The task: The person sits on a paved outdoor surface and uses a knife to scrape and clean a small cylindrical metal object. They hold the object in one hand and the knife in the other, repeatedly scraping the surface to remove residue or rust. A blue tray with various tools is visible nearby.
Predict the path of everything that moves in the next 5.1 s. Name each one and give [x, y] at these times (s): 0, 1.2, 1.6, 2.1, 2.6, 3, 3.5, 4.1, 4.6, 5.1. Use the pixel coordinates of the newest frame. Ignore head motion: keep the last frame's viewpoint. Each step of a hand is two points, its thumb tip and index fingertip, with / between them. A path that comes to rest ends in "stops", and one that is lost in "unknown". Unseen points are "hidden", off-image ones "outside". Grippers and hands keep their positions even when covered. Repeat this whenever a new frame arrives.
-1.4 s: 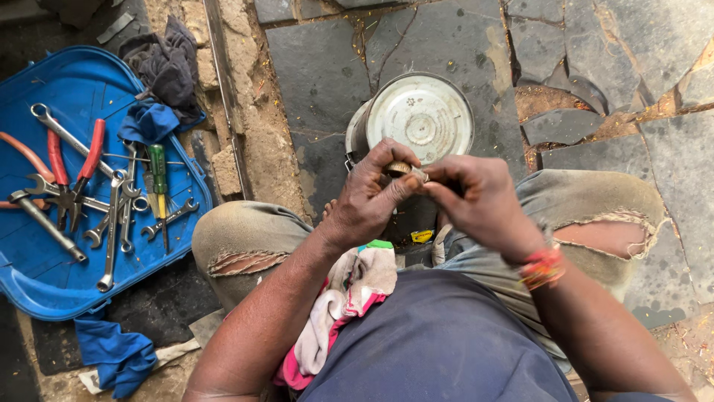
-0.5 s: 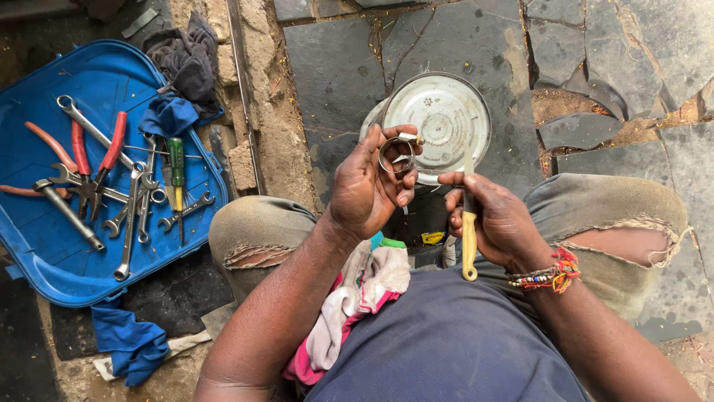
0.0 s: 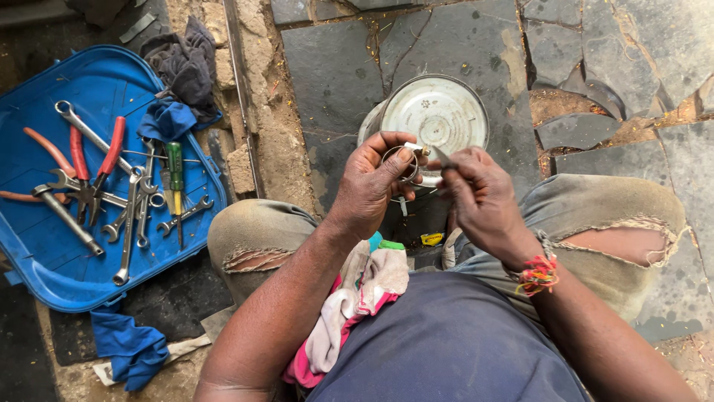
yellow-handled knife: [448, 163] [478, 212] [510, 174] [512, 182] [448, 174] [455, 191] [504, 215] [520, 207] [506, 187] [493, 197]
small metal ring clamp with cylindrical barrel: [404, 162] [415, 158] [411, 162] [411, 167] [415, 171] [429, 183] [431, 181] [420, 175] [403, 151] [392, 152]
left hand: [405, 151]/[413, 141] [421, 161]/[423, 146] [417, 161]/[420, 149] [421, 167]/[424, 156] [427, 173]/[430, 163] [440, 187]/[442, 177] [442, 187]/[446, 180] [428, 178]/[436, 171] [415, 149]/[422, 138] [413, 147]/[414, 150]
right hand: [448, 172]/[434, 166] [463, 166]/[455, 153] [463, 175]/[454, 162] [459, 179]/[450, 163] [452, 187]/[447, 166] [454, 202]/[449, 194] [518, 230]/[523, 213] [526, 218]/[534, 197] [515, 205]/[526, 188] [503, 213]/[510, 203]

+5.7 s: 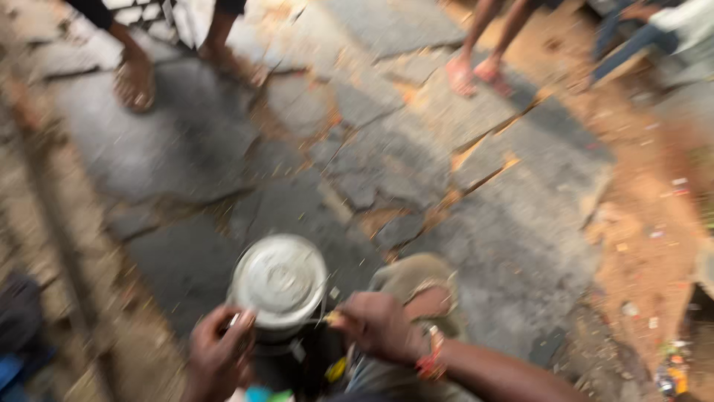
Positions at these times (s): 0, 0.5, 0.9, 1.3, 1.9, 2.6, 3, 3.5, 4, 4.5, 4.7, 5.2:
small metal ring clamp with cylindrical barrel: [234, 322] [251, 335] [254, 327] [261, 327] [250, 330] [255, 332] stops
right hand: [333, 321]/[340, 312] [345, 334]/[341, 315] [345, 338]/[347, 321] [349, 327]/[347, 324] [339, 345]/[339, 323] [344, 333]/[339, 313] [342, 325]/[346, 311] [346, 329]/[340, 313] [345, 324]/[351, 317] [344, 332]/[339, 313] [339, 333]/[345, 347] [345, 329]/[352, 326]

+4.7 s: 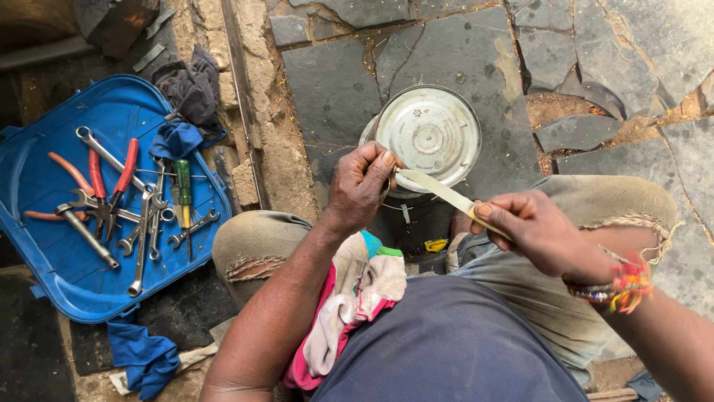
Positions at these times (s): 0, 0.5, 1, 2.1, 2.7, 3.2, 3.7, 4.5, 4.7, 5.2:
yellow-handled knife: [466, 205] [468, 202] [474, 205] [470, 206] [469, 211] [500, 180] [404, 179] [464, 123] [463, 122] [497, 109]
small metal ring clamp with cylindrical barrel: [390, 176] [391, 177] [390, 182] [388, 181] [387, 182] [393, 176] [398, 164] [439, 132] [438, 135] [447, 127]
left hand: [390, 156]/[398, 170] [391, 155]/[398, 169] [388, 153]/[402, 172] [384, 152]/[399, 170] [388, 155]/[398, 171] [391, 150]/[409, 157] [368, 143]/[403, 148] [362, 120]/[385, 127] [373, 123]/[389, 129] [379, 131]/[398, 137]
right hand: [471, 214]/[471, 229] [485, 213]/[492, 213] [490, 213]/[502, 214] [481, 213]/[478, 229] [483, 224]/[481, 212] [479, 200]/[480, 203] [399, 183]/[399, 169] [443, 131]/[443, 135] [442, 133]/[446, 142] [484, 131]/[474, 138]

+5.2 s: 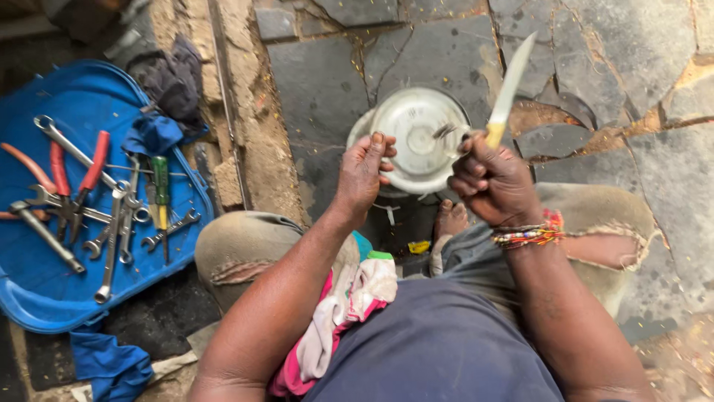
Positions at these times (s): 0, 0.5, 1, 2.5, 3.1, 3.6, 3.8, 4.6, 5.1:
yellow-handled knife: [499, 118] [562, 140] [464, 166] [461, 178] [461, 184] [458, 187] [452, 187] [452, 199] [479, 172]
small metal ring clamp with cylindrical barrel: [448, 134] [511, 154] [437, 183] [407, 172] [391, 174] [391, 174] [391, 175] [386, 159] [395, 197]
left hand: [379, 134]/[396, 141] [408, 162]/[411, 150] [424, 194]/[435, 159] [406, 165]/[416, 164] [389, 154]/[400, 164] [391, 153]/[401, 163] [390, 154]/[400, 164] [383, 140]/[391, 148] [405, 180]/[406, 195]
right hand: [485, 140]/[475, 146] [547, 161]/[534, 166] [462, 180]/[452, 188] [461, 189]/[450, 184] [475, 193]/[463, 179] [466, 198]/[457, 182] [462, 201]/[452, 184] [451, 205]/[438, 197] [458, 196]/[436, 180]

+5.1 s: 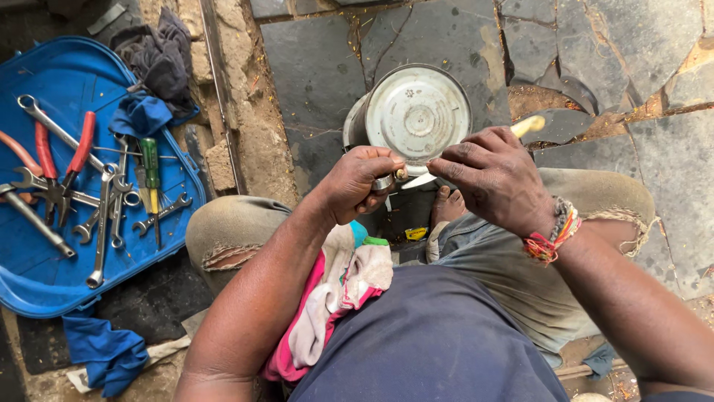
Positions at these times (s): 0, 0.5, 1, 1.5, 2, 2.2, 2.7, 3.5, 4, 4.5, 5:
yellow-handled knife: [474, 153] [474, 144] [418, 169] [425, 155] [419, 148] [419, 149] [420, 157] [473, 226] [433, 158] [449, 191] [464, 221]
small metal ring clamp with cylindrical barrel: [388, 180] [390, 190] [390, 178] [396, 153] [399, 149] [400, 151] [404, 161] [420, 165] [412, 168] [409, 172] [402, 150]
left hand: [399, 162]/[400, 177] [403, 176]/[401, 188] [400, 160]/[400, 173] [393, 137]/[399, 140] [406, 149]/[407, 139] [404, 151]/[408, 143] [408, 162]/[411, 154] [409, 168]/[422, 147] [414, 165]/[422, 156] [414, 169]/[419, 162] [406, 153]/[404, 136]
right hand: [452, 178]/[430, 162] [457, 181]/[429, 161] [428, 195]/[414, 171] [427, 164]/[416, 160] [420, 155]/[409, 155] [419, 156]/[412, 157] [421, 164]/[411, 165] [444, 171]/[436, 182] [444, 164]/[435, 153] [434, 175]/[425, 170] [446, 158]/[438, 171]

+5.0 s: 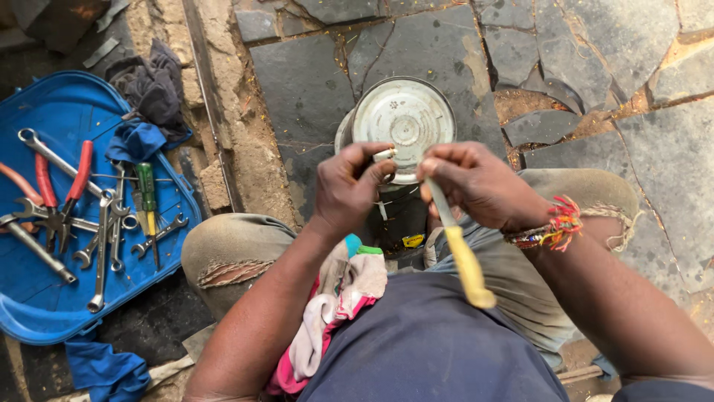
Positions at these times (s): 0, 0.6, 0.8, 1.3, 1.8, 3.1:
yellow-handled knife: [451, 227] [414, 166] [433, 155] [432, 231] [439, 191] [447, 229]
small metal ring clamp with cylindrical barrel: [385, 161] [391, 177] [394, 188] [402, 176] [384, 173] [402, 171]
left hand: [389, 163]/[386, 147] [389, 171]/[400, 169] [389, 175]/[401, 182] [397, 181]/[396, 164] [385, 167]/[391, 164] [387, 176]/[398, 157]
right hand: [429, 166]/[422, 179] [429, 171]/[411, 152] [434, 180]/[410, 158] [416, 188]/[408, 190] [426, 162]/[420, 155] [413, 181]/[415, 190]

